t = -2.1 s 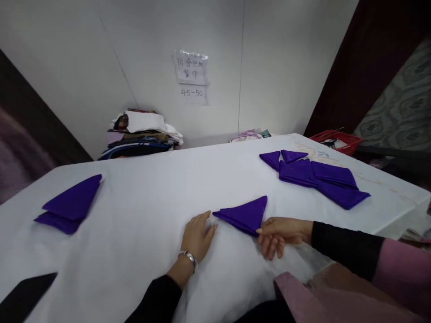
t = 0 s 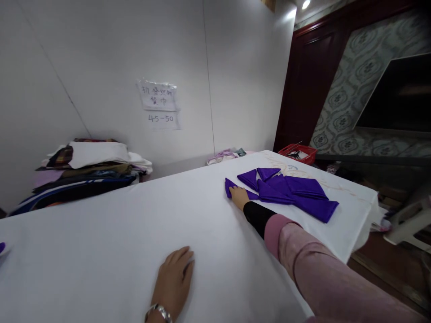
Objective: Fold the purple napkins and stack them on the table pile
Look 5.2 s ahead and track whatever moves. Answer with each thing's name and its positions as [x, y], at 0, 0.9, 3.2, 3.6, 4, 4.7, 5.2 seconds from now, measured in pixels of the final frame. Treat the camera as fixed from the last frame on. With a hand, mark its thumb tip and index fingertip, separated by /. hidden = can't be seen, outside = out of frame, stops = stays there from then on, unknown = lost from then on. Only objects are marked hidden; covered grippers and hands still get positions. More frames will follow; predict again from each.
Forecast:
purple cloth napkin: [2, 247] [2, 247] [2, 247] [2, 247] [2, 247] outside [186, 266]
left hand: [191, 261]/[194, 254] [192, 263]/[194, 254] [120, 273]/[123, 264] [48, 317]/[38, 313] outside outside/[34, 284] [184, 285]/[187, 265]
right hand: [230, 196]/[231, 190] [233, 188]/[234, 183] [190, 254]/[186, 240] [194, 258]/[188, 245] [198, 261]/[190, 248] [195, 260]/[188, 248] [197, 239]/[192, 229]

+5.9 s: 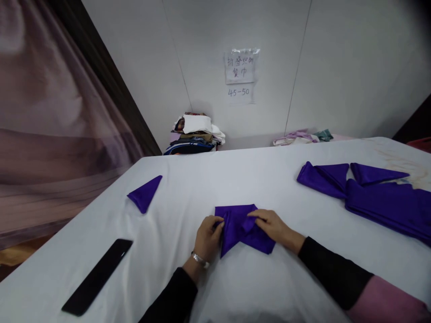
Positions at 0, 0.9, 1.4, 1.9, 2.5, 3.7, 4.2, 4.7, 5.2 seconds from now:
purple cloth napkin: [240, 226] [249, 212] [251, 223] [252, 226] [248, 234] [242, 231] [241, 232] [244, 234] [238, 214]
left hand: [221, 223]/[223, 220] [217, 228]/[216, 213] [235, 257]/[238, 234] [237, 258]/[250, 255] [214, 252]/[220, 254] [211, 248]/[214, 239] [232, 253]/[235, 257] [229, 235]/[232, 238] [209, 156]/[209, 153]
right hand: [255, 218]/[247, 214] [277, 191]/[275, 191] [268, 216]/[259, 200] [256, 230]/[243, 217] [283, 190]/[281, 194] [273, 240]/[265, 230] [271, 291]/[254, 257] [277, 236]/[261, 230] [237, 156]/[237, 141]

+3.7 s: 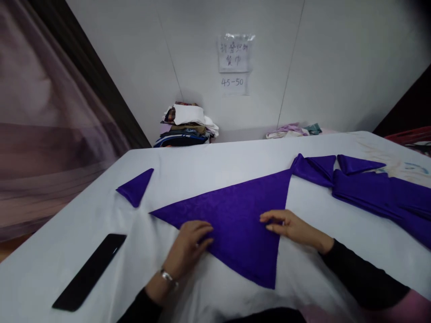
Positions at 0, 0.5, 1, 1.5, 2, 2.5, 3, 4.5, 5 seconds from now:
purple cloth napkin: [239, 220] [238, 221] [241, 223] [234, 205] [230, 208] [230, 208] [244, 232] [260, 213] [257, 211]
left hand: [209, 238]/[211, 229] [230, 241]/[232, 245] [227, 224]/[230, 227] [204, 147]/[203, 145] [183, 195]/[178, 190] [173, 199]/[170, 203] [191, 270]/[187, 266] [247, 166]/[249, 171] [206, 187]/[205, 185]
right hand: [269, 227]/[260, 218] [267, 272]/[250, 243] [272, 223]/[257, 218] [233, 147]/[233, 132] [273, 288]/[252, 260] [274, 267]/[263, 275] [337, 252]/[318, 249] [273, 183]/[269, 179] [268, 177]/[268, 178]

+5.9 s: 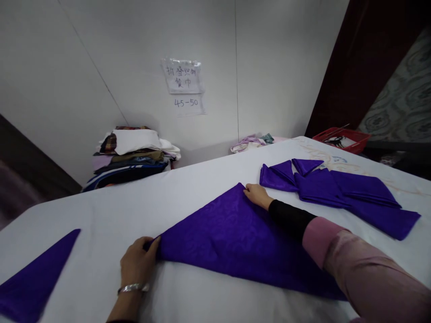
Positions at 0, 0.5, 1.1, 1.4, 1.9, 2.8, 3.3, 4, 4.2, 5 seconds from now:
purple cloth napkin: [242, 240] [242, 241] [219, 261] [218, 259] [220, 257] [222, 260] [246, 257] [226, 280] [226, 279] [225, 293]
left hand: [157, 237]/[155, 242] [158, 239]/[152, 240] outside/[106, 321] outside/[131, 304] [193, 306]/[190, 272] outside/[110, 318] outside outside outside outside
right hand: [245, 190]/[246, 193] [244, 190]/[245, 190] [221, 196]/[220, 196] [207, 297]/[193, 266] [282, 285]/[267, 250] [321, 237]/[328, 241] unknown

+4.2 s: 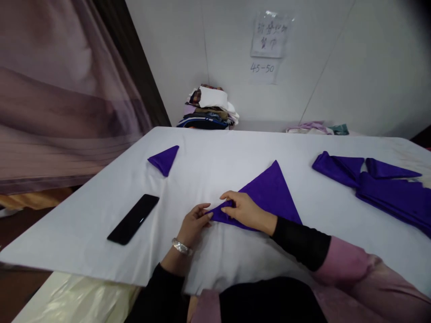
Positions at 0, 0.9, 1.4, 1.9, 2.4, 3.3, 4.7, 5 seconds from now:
purple cloth napkin: [266, 199] [264, 205] [263, 204] [262, 203] [257, 204] [256, 188] stops
left hand: [214, 213]/[211, 205] [213, 217]/[212, 208] [212, 215]/[212, 208] [211, 211]/[211, 209] [205, 206]/[202, 201] [237, 186]/[239, 177] [217, 177]/[205, 170] [247, 196]/[242, 182]
right hand: [225, 209]/[220, 200] [218, 218]/[210, 206] [215, 217]/[203, 208] [216, 224]/[203, 205] [277, 176]/[277, 167] [253, 224]/[247, 197] [262, 255]/[248, 224] [262, 252]/[250, 221]

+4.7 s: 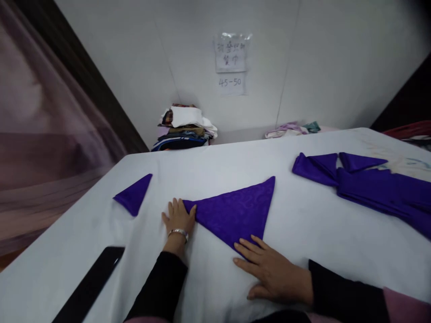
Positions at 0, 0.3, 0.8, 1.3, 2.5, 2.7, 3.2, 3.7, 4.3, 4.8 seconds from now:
left hand: [196, 204]/[183, 198] [231, 222]/[224, 205] unknown
right hand: [253, 303]/[234, 261] [251, 301]/[234, 257] [261, 226]/[253, 203] [269, 179]/[269, 169] [255, 262]/[252, 266] [256, 263]/[256, 271] [258, 263]/[259, 271] [258, 263]/[258, 271] [255, 263]/[250, 261] [254, 260]/[254, 262]

